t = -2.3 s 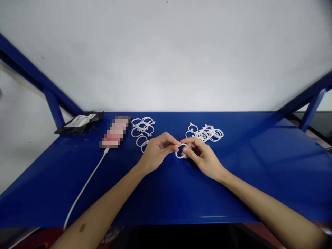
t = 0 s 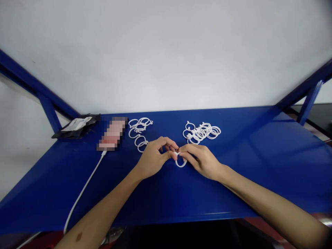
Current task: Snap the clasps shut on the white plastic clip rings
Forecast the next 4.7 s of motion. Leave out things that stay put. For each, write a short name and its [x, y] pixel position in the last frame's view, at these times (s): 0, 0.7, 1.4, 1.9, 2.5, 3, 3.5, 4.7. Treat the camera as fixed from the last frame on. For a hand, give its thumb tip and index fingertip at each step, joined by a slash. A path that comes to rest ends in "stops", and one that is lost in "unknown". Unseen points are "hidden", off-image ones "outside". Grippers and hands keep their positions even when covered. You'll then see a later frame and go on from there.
white plastic clip ring: [181, 160] [200, 133] hidden hidden hidden hidden hidden hidden
white plastic clip ring: hidden hidden [178, 147] [180, 158] [200, 132] hidden hidden hidden
white plastic clip ring: hidden hidden hidden hidden hidden [156, 134] [180, 148] [199, 133]
left hand: [179, 151]/[177, 150] [152, 131]/[153, 127] [178, 147]/[178, 144] [175, 147]/[175, 145] [144, 131]/[145, 124] [159, 133]/[162, 131] [176, 143]/[179, 140] [156, 128]/[154, 125]
right hand: [181, 154]/[177, 156] [195, 129]/[192, 124] [182, 150]/[178, 139] [182, 153]/[181, 156] [196, 128]/[191, 126] [186, 140]/[182, 132] [185, 144]/[180, 140] [195, 130]/[190, 128]

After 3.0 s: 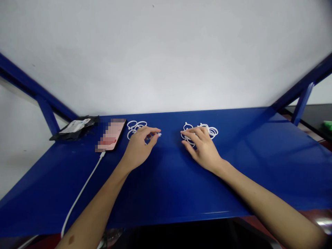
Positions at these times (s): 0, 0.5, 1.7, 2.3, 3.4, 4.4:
white plastic clip ring: [155, 136] [178, 149] [196, 134] hidden hidden hidden
white plastic clip ring: [142, 124] [142, 124] [142, 124] [155, 126] [179, 152] hidden
white plastic clip ring: [137, 142] [137, 142] [137, 142] [137, 142] [137, 142] [158, 147]
left hand: [157, 134]/[160, 132] [174, 144]/[176, 141] [154, 130]/[152, 127] [152, 128]/[154, 128] [170, 144]/[168, 145] [159, 141]/[159, 144]
right hand: [184, 141]/[180, 133] [182, 145]/[178, 141] [192, 131]/[187, 129] [189, 135]/[186, 128] [181, 148]/[177, 149] [184, 142]/[179, 139]

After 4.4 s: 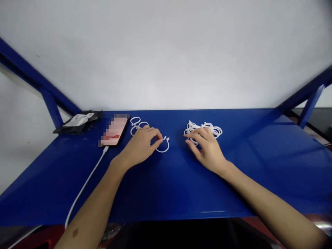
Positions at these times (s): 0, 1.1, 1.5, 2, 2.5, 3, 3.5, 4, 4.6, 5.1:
white plastic clip ring: [162, 145] [183, 149] [182, 152] [182, 157] [205, 132] hidden hidden hidden hidden hidden
white plastic clip ring: [143, 145] [143, 145] [143, 145] [143, 145] [147, 143] [158, 144] [177, 152] [180, 160] [212, 128] hidden
white plastic clip ring: [135, 131] [135, 131] [135, 131] [135, 131] [135, 131] [135, 131] [135, 131] [135, 131] [144, 132] [150, 134]
left hand: [162, 139]/[162, 142] [178, 144]/[180, 143] [179, 145]/[180, 140] [180, 146]/[177, 151] [149, 144]/[153, 142] [165, 143]/[168, 141] [179, 147]/[178, 144] [175, 149]/[177, 148] [147, 130]/[145, 125] [154, 134]/[156, 130]
right hand: [188, 140]/[183, 137] [181, 147]/[184, 147] [182, 148]/[182, 149] [181, 154]/[180, 156] [199, 126]/[197, 127] [198, 128]/[195, 126] [180, 151]/[177, 146] [181, 156]/[179, 160] [207, 123]/[205, 122] [206, 124]/[205, 119]

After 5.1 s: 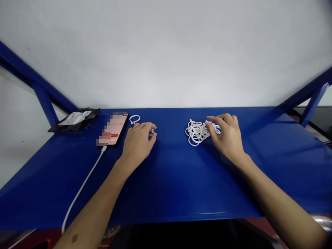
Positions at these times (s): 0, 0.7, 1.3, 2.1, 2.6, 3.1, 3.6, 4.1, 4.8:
white plastic clip ring: [151, 133] [184, 149] [184, 158] [215, 126] hidden hidden hidden hidden hidden
white plastic clip ring: [146, 124] [146, 124] [146, 124] [151, 129] [185, 140] [185, 149] [185, 153] [214, 127] hidden
white plastic clip ring: [135, 119] [135, 119] [135, 119] [135, 119] [135, 119] [135, 119] [135, 119] [136, 121] [185, 151]
left hand: [154, 133]/[156, 129] [180, 143]/[180, 144] [179, 147]/[176, 149] [153, 132]/[152, 134] [180, 147]/[180, 148] [181, 145]/[177, 143] [182, 146]/[178, 146] [141, 127]/[141, 124] [179, 149]/[185, 155]
right hand: [208, 123]/[207, 118] [187, 147]/[185, 144] [184, 153]/[179, 155] [209, 122]/[207, 120] [193, 137]/[190, 131] [187, 146]/[186, 145] [185, 151]/[183, 152] [209, 122]/[207, 121] [187, 147]/[181, 145]

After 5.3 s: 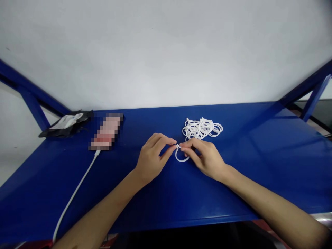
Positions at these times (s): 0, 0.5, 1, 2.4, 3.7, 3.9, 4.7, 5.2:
white plastic clip ring: [182, 154] [180, 149] [182, 154] [212, 141] hidden hidden hidden hidden
pile of white clip rings: [202, 129] [202, 129] [202, 129] [202, 129] [199, 134] [198, 135] [196, 134] [198, 136]
left hand: [175, 145]/[176, 145] [173, 142]/[175, 143] [180, 149]/[175, 144] [171, 145]/[171, 142] [173, 150]/[174, 145] [173, 150]/[174, 145] [177, 151]/[178, 146] [209, 186]/[209, 167]
right hand: [183, 148]/[182, 151] [183, 148]/[180, 142] [183, 146]/[180, 146] [207, 127]/[212, 130] [186, 142]/[190, 119] [188, 144]/[192, 118] [196, 130]/[195, 119] [194, 132]/[191, 121]

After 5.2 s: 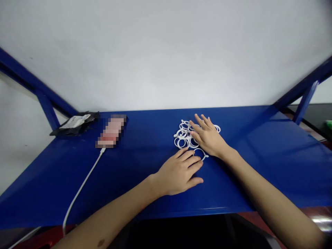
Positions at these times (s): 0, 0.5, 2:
left hand: [204, 181]/[205, 165] [192, 162]/[192, 149] [164, 136]/[175, 131]
right hand: [191, 132]/[189, 122] [197, 127]/[196, 118] [206, 122]/[199, 121]

